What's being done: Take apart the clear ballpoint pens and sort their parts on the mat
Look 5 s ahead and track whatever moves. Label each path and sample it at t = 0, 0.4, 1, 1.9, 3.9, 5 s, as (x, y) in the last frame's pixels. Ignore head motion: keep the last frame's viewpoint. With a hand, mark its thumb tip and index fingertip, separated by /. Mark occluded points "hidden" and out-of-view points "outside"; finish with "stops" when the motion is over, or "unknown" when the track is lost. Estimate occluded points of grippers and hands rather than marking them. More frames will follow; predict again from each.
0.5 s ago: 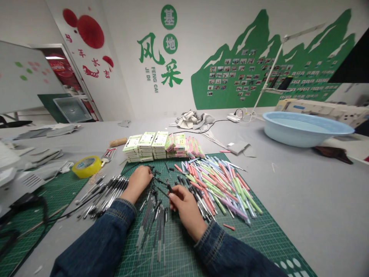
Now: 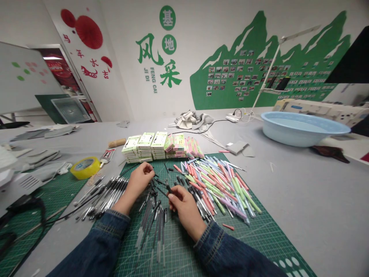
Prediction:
left hand: (154, 172)/(154, 170) (162, 180)/(162, 177) (164, 184)/(166, 182) (163, 184)/(166, 183) unknown
right hand: (169, 195)/(169, 195) (168, 197)/(168, 197) (166, 197)/(168, 201) (169, 192)/(164, 202) (171, 193)/(170, 195) (173, 192)/(173, 193)

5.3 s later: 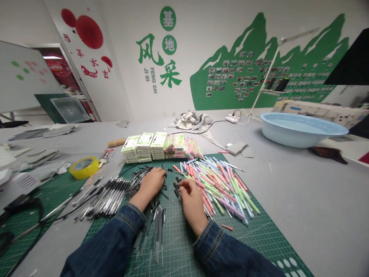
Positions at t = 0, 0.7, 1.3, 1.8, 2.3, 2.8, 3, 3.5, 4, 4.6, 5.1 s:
clear pen with black grip: hidden (171, 199) (170, 191) (167, 194) (167, 193) (170, 188) stops
left hand: (164, 177)/(167, 176) (158, 183)/(159, 181) (155, 176)/(156, 176) (155, 179)/(155, 177) (156, 179)/(157, 178) (148, 181)/(150, 180) (145, 192)/(147, 191) (151, 204)/(155, 204) (134, 189)/(138, 188) (137, 180)/(140, 180) (143, 180)/(142, 181)
right hand: (181, 188)/(179, 185) (181, 201)/(176, 201) (172, 196)/(168, 190) (170, 198)/(166, 195) (169, 199)/(166, 196) (171, 194)/(170, 191) stops

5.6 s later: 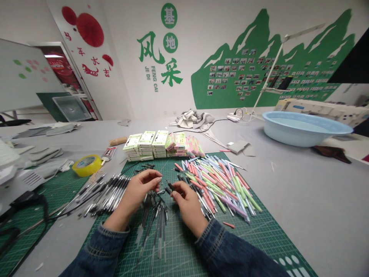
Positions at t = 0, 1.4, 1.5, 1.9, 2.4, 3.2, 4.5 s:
clear pen with black grip: (172, 188) (169, 193) (168, 194) (167, 191) (166, 191) (167, 187) (166, 188)
left hand: (161, 179)/(161, 177) (167, 187)/(167, 182) (168, 187)/(167, 187) (166, 185)/(169, 183) (164, 184)/(168, 184) (162, 182)/(168, 179) (163, 182)/(166, 179)
right hand: (174, 193)/(171, 189) (166, 197)/(172, 196) (166, 198)/(172, 196) (167, 195)/(168, 198) (168, 195)/(166, 199) (168, 194)/(169, 196) (167, 194)/(169, 197)

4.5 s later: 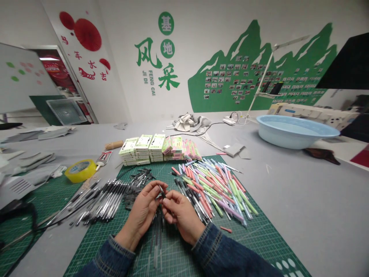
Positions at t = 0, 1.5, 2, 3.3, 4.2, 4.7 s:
clear pen with black grip: (162, 193) hidden (94, 189) hidden hidden hidden
clear pen with black grip: hidden hidden hidden (176, 193) (166, 198) (167, 199)
right hand: (164, 199)/(165, 203) (167, 195)/(165, 199) (166, 197)/(167, 198) (177, 197)/(173, 193) (177, 205)/(169, 202) (178, 206)/(170, 203)

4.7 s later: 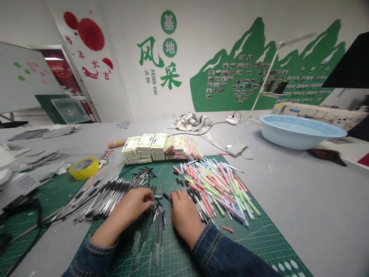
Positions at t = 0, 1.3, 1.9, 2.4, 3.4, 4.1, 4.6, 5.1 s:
clear pen with black grip: (168, 198) (179, 186) (167, 192) (166, 195) (170, 192) (168, 193) (168, 193) (165, 193)
black ink refill: (156, 199) (160, 184) (154, 184) (151, 187) hidden hidden hidden hidden
left hand: (151, 202)/(153, 203) (154, 182)/(153, 178) (141, 176)/(143, 177) (140, 176)/(143, 177) (145, 181)/(144, 183) (160, 183)/(161, 181) (163, 184)/(164, 182) (162, 186)/(164, 184)
right hand: (179, 205)/(171, 201) (170, 198)/(171, 195) (168, 196)/(162, 192) (166, 199)/(160, 195) (167, 195)/(165, 197) (166, 197)/(164, 200) (167, 198)/(164, 200) (168, 194)/(166, 201)

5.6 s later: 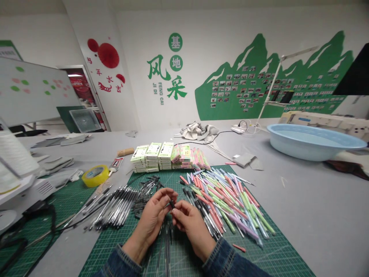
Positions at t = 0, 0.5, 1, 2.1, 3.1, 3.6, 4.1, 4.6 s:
clear pen with black grip: (172, 205) (174, 202) (105, 184) hidden hidden hidden hidden hidden
clear pen with black grip: hidden hidden hidden hidden (187, 202) (182, 203) (175, 205) (173, 207)
black ink refill: hidden hidden hidden hidden (172, 222) (167, 209) (157, 193) (157, 195)
left hand: (169, 197)/(172, 194) (174, 201)/(178, 198) (112, 185)/(112, 182) (130, 192)/(132, 191) (166, 228)/(166, 229) (165, 212)/(164, 216) (152, 191)/(152, 186) (144, 187)/(144, 183)
right hand: (172, 209)/(174, 214) (176, 205)/(173, 212) (177, 205)/(176, 207) (178, 209)/(176, 208) (194, 208)/(187, 204) (190, 208)/(187, 208) (179, 211)/(174, 205) (178, 213)/(173, 207)

